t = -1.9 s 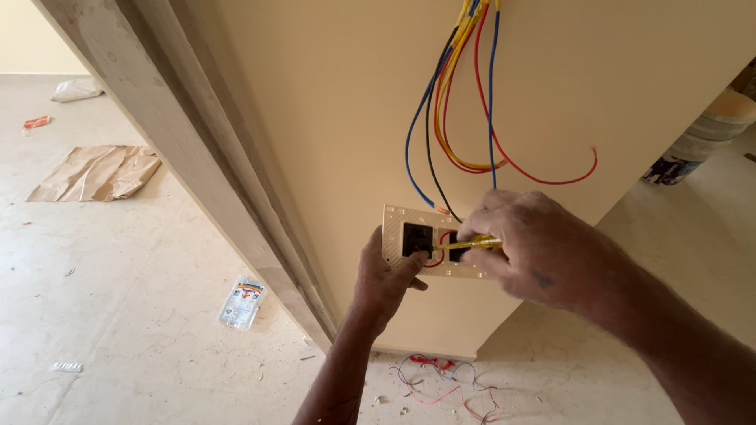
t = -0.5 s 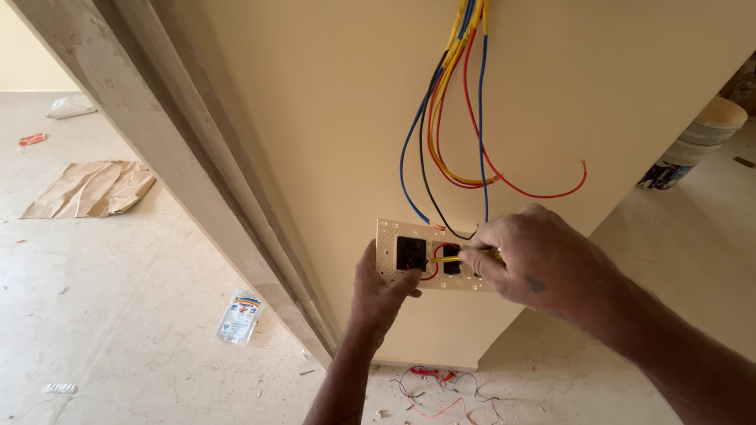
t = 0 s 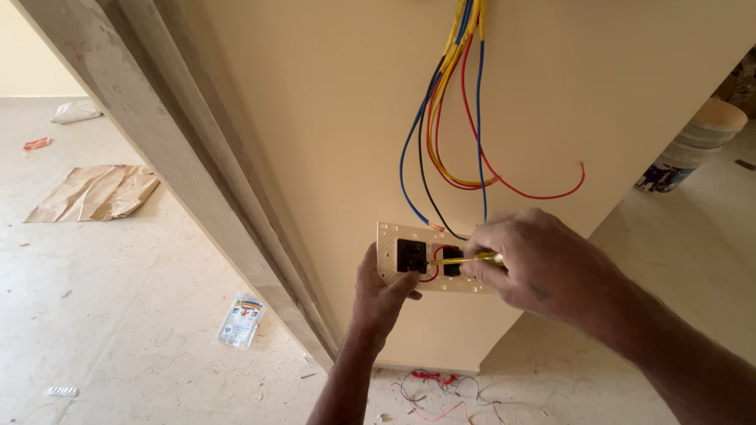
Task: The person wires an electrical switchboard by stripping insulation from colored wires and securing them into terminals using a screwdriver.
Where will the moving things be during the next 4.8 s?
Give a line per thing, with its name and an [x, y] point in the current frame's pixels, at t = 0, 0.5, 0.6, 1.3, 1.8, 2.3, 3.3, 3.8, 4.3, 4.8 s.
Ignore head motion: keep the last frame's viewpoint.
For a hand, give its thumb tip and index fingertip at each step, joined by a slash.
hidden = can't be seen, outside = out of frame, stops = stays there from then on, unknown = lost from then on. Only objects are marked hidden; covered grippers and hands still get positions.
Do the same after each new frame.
white switchboard plate with black switches: [444, 260] [445, 260] [444, 259] [449, 260] [445, 264] [461, 260] [470, 260] [480, 255] [491, 250] [496, 251]
yellow tester screwdriver: [465, 260] [468, 261] [470, 259] [505, 260] [475, 249] [486, 254] [476, 260] [493, 269] [503, 292] [481, 276]
black wire: [419, 151] [419, 151] [419, 151] [419, 151] [423, 153] [449, 164] [457, 167] [466, 165] [468, 163] [473, 162]
left hand: [415, 273]/[408, 249] [416, 275]/[407, 247] [415, 274]/[406, 248] [415, 275]/[405, 250] [407, 256]/[406, 251] [416, 249]/[420, 248] [414, 253]/[422, 253] [423, 253]/[433, 243] [427, 254]/[436, 241] [434, 259]/[437, 239]
right hand: [458, 266]/[464, 254] [460, 268]/[468, 258] [463, 266]/[477, 259] [537, 275]/[526, 263] [462, 260]/[467, 253] [456, 269]/[461, 273] [448, 277]/[456, 281] [459, 275]/[467, 282] [460, 279]/[468, 281] [465, 272]/[474, 283]

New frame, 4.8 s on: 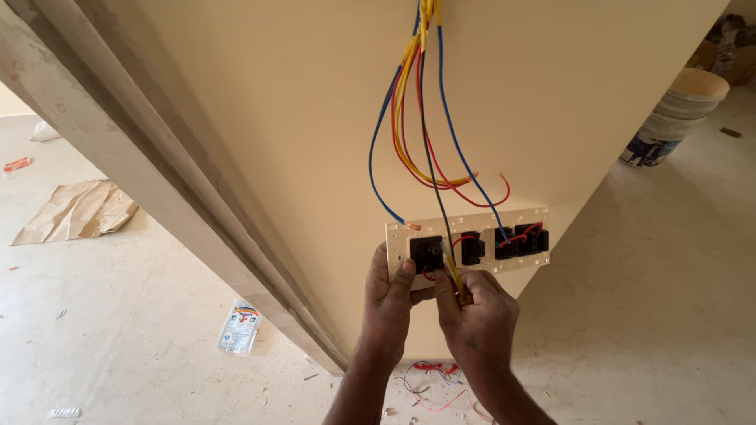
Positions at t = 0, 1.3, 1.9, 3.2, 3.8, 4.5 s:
white switchboard plate with black switches: [469, 247] [455, 240] [434, 247] [422, 243] [416, 244] [410, 245]
yellow tester screwdriver: [454, 274] [438, 276] [415, 286] [471, 270] [461, 258] [457, 256]
black wire: [429, 161] [400, 162] [375, 159] [360, 158] stops
left hand: [407, 261]/[409, 239] [443, 279]/[406, 226] [411, 263]/[395, 246] [400, 252]/[396, 249] [394, 251]/[391, 254] [393, 252]/[389, 254]
right hand: [437, 272]/[447, 282] [433, 272]/[436, 256] [425, 294]/[418, 254] [468, 284]/[474, 262] [454, 266]/[480, 260] [450, 269]/[471, 250]

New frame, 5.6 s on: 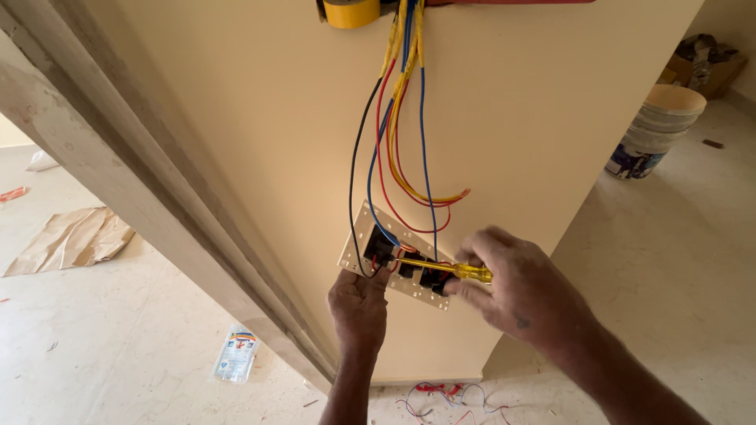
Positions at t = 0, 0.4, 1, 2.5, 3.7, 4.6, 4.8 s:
white switchboard plate with black switches: [404, 259] [403, 258] [400, 257] [386, 256] [384, 267] [419, 270] [408, 268]
yellow tester screwdriver: [446, 267] [446, 263] [439, 264] [420, 264] [418, 266] [476, 179] [469, 164]
black wire: [352, 176] [351, 176] [350, 172] [338, 176] [336, 177] [355, 180] [355, 180]
left hand: [386, 266]/[383, 270] [385, 266]/[382, 271] [382, 267]/[379, 268] [369, 264]/[368, 269] [370, 268]/[366, 265] [399, 284]/[383, 273] [399, 292]/[374, 270]
right hand: [442, 289]/[459, 257] [448, 276]/[462, 263] [443, 277]/[459, 260] [431, 281]/[445, 261] [414, 271]/[433, 270] [439, 201]/[443, 201] [436, 193]/[443, 183]

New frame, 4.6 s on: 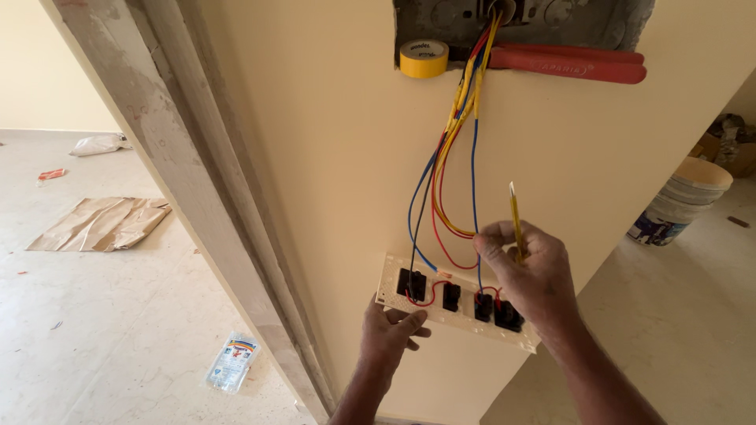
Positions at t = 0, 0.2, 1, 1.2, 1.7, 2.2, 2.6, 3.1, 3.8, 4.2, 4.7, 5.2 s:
white switchboard plate with black switches: [455, 301] [442, 297] [428, 293] stops
yellow tester screwdriver: [516, 224] [511, 210] [493, 218] [507, 223] [516, 226] [485, 249] [438, 287] [445, 317] [452, 346] [452, 355] [451, 367] [460, 362]
red wire: [433, 213] [433, 213] [433, 213] [433, 213] [442, 213] [451, 200] [440, 207] [440, 216] [444, 221] [433, 223] [412, 221] [415, 219]
left hand: [423, 313]/[406, 300] [420, 321]/[397, 296] [423, 224]/[407, 204] [446, 231]/[435, 215] [448, 238]/[447, 243] [422, 227]/[406, 210] [439, 250]/[421, 248] [434, 264]/[428, 253] [445, 305]/[435, 306] [440, 316]/[431, 314] [434, 316]/[421, 314] [432, 317]/[419, 317]
right hand: [479, 240]/[481, 240] [476, 232]/[483, 223] [465, 240]/[464, 237] [475, 243]/[467, 239] [486, 233]/[487, 231] [455, 254]/[451, 253] [434, 287]/[430, 281] [448, 318]/[436, 292] [449, 335]/[446, 318] [448, 329]/[453, 341] [442, 333]/[450, 320] [440, 341]/[450, 322]

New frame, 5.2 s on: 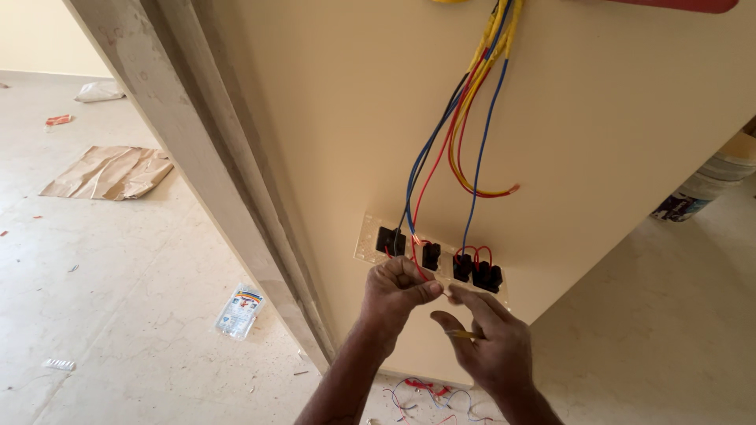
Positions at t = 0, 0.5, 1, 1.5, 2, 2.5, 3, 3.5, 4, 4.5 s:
yellow tester screwdriver: [464, 334] [485, 322] [492, 309] [495, 318] [499, 328] [499, 321] [495, 319] [506, 316] [461, 311] [476, 301]
red wire: [428, 181] [444, 183] [444, 185] [435, 187] [446, 185] [451, 189] [447, 182] [461, 188] stops
left hand: [438, 286]/[424, 285] [442, 293]/[427, 289] [443, 296]/[427, 294] [439, 296]/[427, 291] [445, 296]/[430, 294] [451, 299]/[436, 299] [433, 272]/[423, 283] [424, 279]/[423, 284] [424, 281]/[425, 283] [429, 284]/[428, 273]
right hand: [445, 311]/[458, 293] [450, 309]/[452, 307] [459, 306]/[451, 314] [452, 314]/[451, 304] [474, 306]/[452, 307] [455, 308]/[452, 305] [461, 301]/[455, 304] [511, 304]/[499, 285] [469, 338]/[464, 306] [480, 309]/[483, 293]

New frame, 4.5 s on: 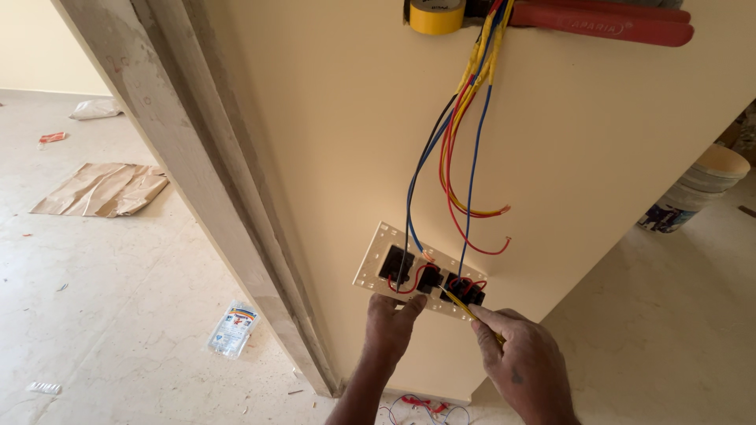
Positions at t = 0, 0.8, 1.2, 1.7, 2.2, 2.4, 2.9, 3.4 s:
white switchboard plate with black switches: [425, 276] [412, 276] stops
yellow tester screwdriver: [470, 313] [464, 297] [459, 282] [457, 275] [456, 275] [459, 274] stops
left hand: [424, 296]/[423, 285] [414, 296]/[413, 304] [410, 294]/[410, 297] [411, 291]/[410, 292] [410, 292]/[409, 292] [410, 291]/[408, 293] [411, 292]/[408, 297] [413, 293]/[408, 304]
right hand: [474, 321]/[476, 305] [466, 303]/[481, 300] [452, 287]/[461, 280] [455, 279]/[465, 275] [461, 278]/[470, 276] [454, 277]/[459, 267] [458, 284]/[468, 286] [460, 283]/[475, 285]

